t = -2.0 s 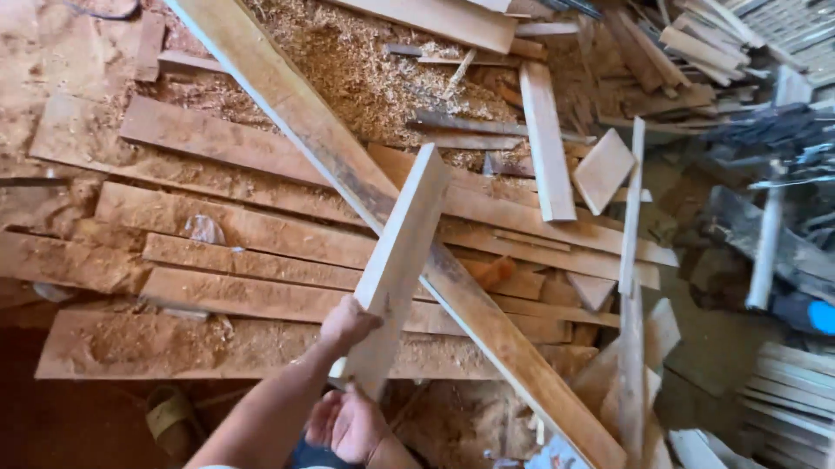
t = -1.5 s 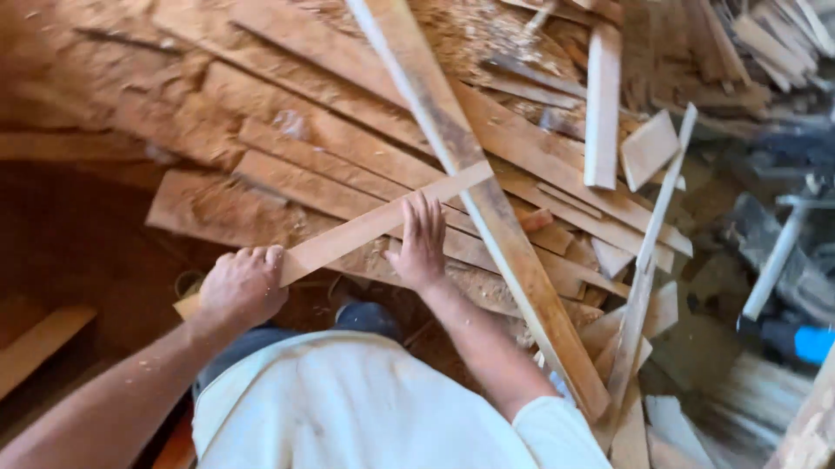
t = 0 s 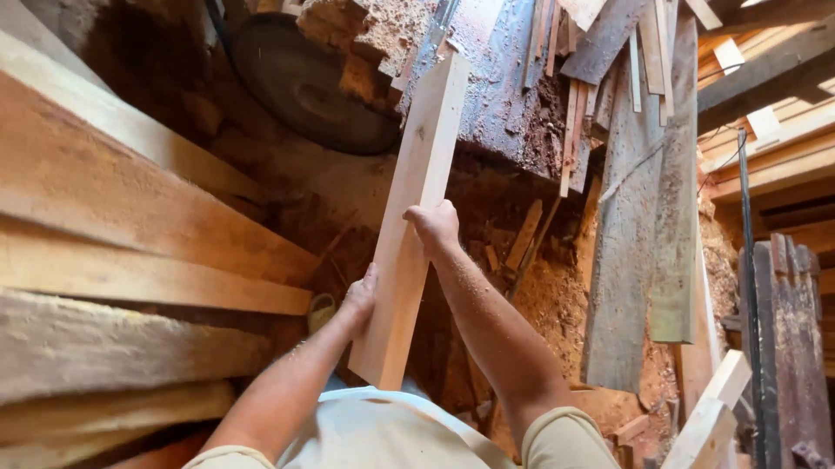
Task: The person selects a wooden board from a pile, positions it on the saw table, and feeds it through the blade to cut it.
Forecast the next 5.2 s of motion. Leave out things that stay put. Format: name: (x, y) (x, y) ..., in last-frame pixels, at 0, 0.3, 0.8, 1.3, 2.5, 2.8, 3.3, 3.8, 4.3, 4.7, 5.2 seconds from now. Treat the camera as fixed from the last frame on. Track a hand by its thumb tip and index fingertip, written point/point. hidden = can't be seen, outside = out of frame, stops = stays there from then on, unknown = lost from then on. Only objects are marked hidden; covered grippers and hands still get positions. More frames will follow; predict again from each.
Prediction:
pale wooden board: (414, 219) (390, 189) (386, 158) (394, 138) (397, 130) (399, 131) (396, 132) (396, 136) (399, 136) (399, 133) (402, 129)
left hand: (378, 267)/(384, 292) (366, 234)/(371, 265) (355, 241)/(356, 238) (357, 205)/(365, 223) (363, 184)/(373, 217) (363, 186)/(371, 215) (351, 211)/(369, 245) (350, 212)/(365, 245) (348, 214)/(363, 247) (352, 208)/(366, 241) (355, 202)/(371, 235)
right hand: (405, 220)/(427, 212) (367, 189)/(399, 185) (353, 158)/(408, 134) (364, 143)/(416, 119) (369, 136)/(419, 113) (371, 134)/(420, 113) (363, 154)/(416, 139) (350, 191)/(402, 167) (351, 191)/(403, 165) (350, 188)/(405, 161) (357, 187)/(408, 164)

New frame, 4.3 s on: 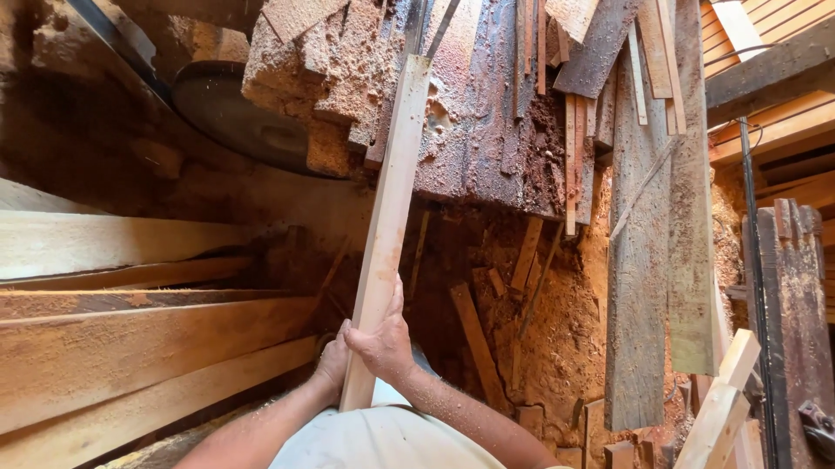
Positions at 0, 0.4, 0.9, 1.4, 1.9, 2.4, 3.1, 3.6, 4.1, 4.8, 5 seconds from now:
pale wooden board: (389, 225) (388, 226) (391, 222) (393, 218) (393, 212) (393, 206) (395, 199) (395, 195) (398, 190) stops
left hand: (344, 319)/(366, 346) (348, 316)/(369, 343) (351, 312)/(373, 337) (353, 308)/(373, 333) (353, 303)/(374, 329) (353, 297)/(375, 324) (358, 288)/(378, 317) (357, 282)/(379, 311) (362, 276)/(381, 303) stops
right hand: (347, 328)/(400, 272) (345, 325)/(402, 267) (353, 322)/(405, 268) (355, 317)/(406, 262) (356, 310)/(406, 257) (356, 304)/(406, 249) (359, 293)/(409, 240) (361, 287)/(408, 233) (364, 281)/(409, 227) stops

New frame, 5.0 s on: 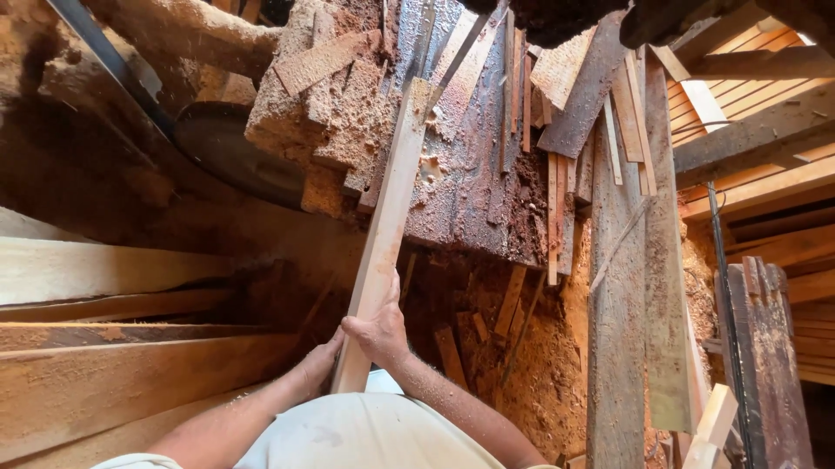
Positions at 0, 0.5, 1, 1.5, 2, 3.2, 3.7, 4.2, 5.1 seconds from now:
pale wooden board: (385, 231) (386, 230) (387, 225) (388, 220) (388, 212) (392, 201) (394, 195) (396, 189) (399, 177)
left hand: (344, 318)/(367, 347) (345, 316)/(364, 351) (346, 311)/(364, 346) (349, 304)/(365, 339) (349, 296)/(366, 331) (352, 284)/(367, 320) (354, 275)/(368, 311) (356, 267)/(370, 303) (375, 252)/(371, 293)
right hand: (348, 319)/(396, 266) (349, 318)/(397, 266) (350, 312)/(397, 260) (352, 304)/(399, 254) (353, 296)/(400, 248) (355, 279)/(401, 233) (357, 271)/(405, 227) (360, 262)/(407, 220) (361, 250)/(408, 206)

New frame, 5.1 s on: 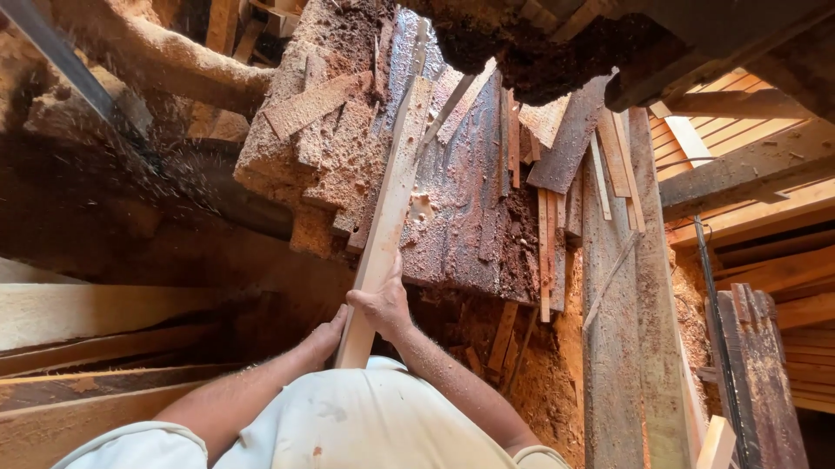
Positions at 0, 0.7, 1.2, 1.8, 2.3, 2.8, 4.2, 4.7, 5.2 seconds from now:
pale wooden board: (388, 219) (391, 212) (392, 203) (395, 194) (396, 186) (394, 193) (385, 207) (384, 202) (385, 192)
left hand: (362, 298)/(358, 338) (361, 288)/(359, 325) (362, 281)/(360, 312) (363, 270)/(360, 301) (367, 263)/(363, 290) (352, 272)/(348, 279) (372, 340)/(350, 280) (373, 333)/(353, 273) (375, 323)/(355, 262)
right hand: (347, 294)/(397, 247) (353, 282)/(402, 238) (358, 272)/(399, 232) (359, 261)/(406, 222) (362, 250)/(401, 218) (358, 240)/(385, 224) (352, 337)/(382, 287) (351, 332)/(379, 279) (348, 319)/(376, 270)

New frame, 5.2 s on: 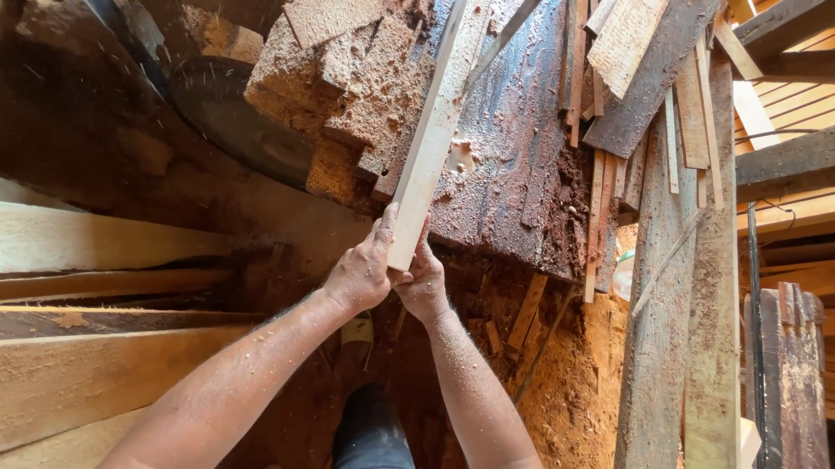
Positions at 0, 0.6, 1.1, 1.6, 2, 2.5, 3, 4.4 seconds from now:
pale wooden board: (437, 121) (439, 113) (444, 110) (448, 101) (454, 89) (457, 80) (458, 69) (466, 51)
left hand: (411, 280)/(393, 206) (414, 263)/(397, 192) (405, 248)/(400, 185) (412, 238)/(401, 173) (425, 232)/(409, 162) (428, 223)/(414, 154) (427, 215)/(415, 147) (419, 194)/(422, 141)
right hand: (380, 272)/(416, 217) (383, 257)/(410, 208) (387, 247)/(418, 195) (396, 235)/(433, 180) (403, 228)/(431, 180) (404, 219)/(429, 176) (404, 208)/(427, 169) (412, 195)/(429, 169)

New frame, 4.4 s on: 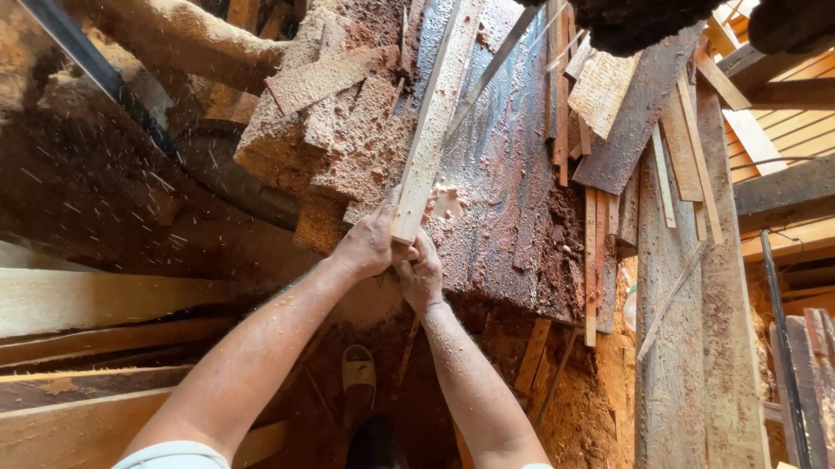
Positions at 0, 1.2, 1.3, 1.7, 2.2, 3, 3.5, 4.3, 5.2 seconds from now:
pale wooden board: (436, 112) (432, 113) (433, 114) (432, 111) (432, 106) (433, 100) (442, 89) (443, 92) (441, 96)
left hand: (397, 250)/(398, 198) (396, 243)/(393, 204) (397, 243)/(393, 205) (397, 236)/(397, 202) (387, 219)/(396, 218) (390, 210)/(397, 215) (408, 209)/(397, 178) (423, 217)/(397, 189) (418, 221)/(398, 187)
right hand: (391, 251)/(408, 224) (389, 241)/(402, 232) (389, 239)/(401, 234) (391, 233)/(401, 230) (397, 231)/(407, 228) (398, 224)/(406, 227) (407, 218)/(410, 219) stops

